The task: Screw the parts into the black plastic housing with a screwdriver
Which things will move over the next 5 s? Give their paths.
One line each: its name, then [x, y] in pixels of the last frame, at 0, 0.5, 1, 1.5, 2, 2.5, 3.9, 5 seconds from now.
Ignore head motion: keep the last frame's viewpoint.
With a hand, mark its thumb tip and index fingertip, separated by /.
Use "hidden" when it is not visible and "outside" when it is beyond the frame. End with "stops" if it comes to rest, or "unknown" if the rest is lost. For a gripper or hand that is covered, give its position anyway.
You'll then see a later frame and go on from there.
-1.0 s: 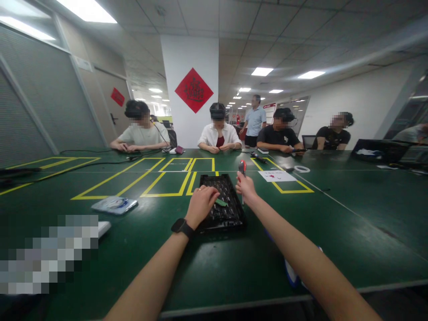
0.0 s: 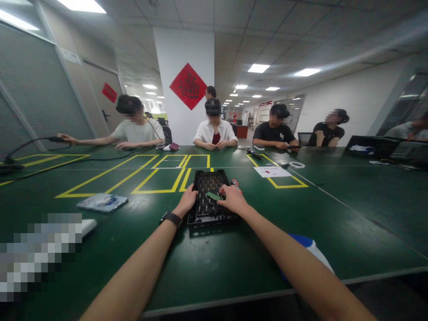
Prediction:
small green circuit board: [213, 196] [213, 195] [215, 192] [214, 195] [214, 195] [214, 196] [209, 211] [209, 217]
right hand: [219, 202]/[221, 193] [221, 200]/[221, 193] [223, 195]/[221, 192] [216, 200]/[214, 197] [216, 202]/[214, 197] [216, 203]/[212, 199] [212, 211]/[211, 207] [212, 219]/[213, 218]

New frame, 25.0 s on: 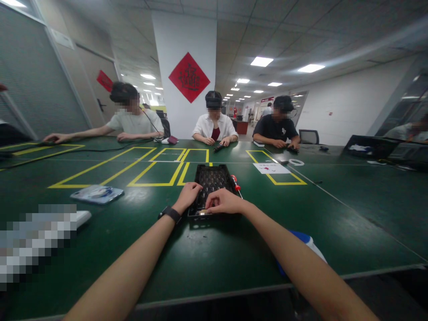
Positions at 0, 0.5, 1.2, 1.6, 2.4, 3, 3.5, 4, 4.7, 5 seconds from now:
right hand: [209, 214]/[208, 210] [209, 214]/[208, 210] [210, 214]/[208, 210] [210, 214]/[208, 210] [209, 214]/[208, 210] [210, 214]/[208, 210] [210, 214]/[208, 211] [206, 203]/[210, 206] [212, 192]/[217, 199] [213, 192]/[217, 198]

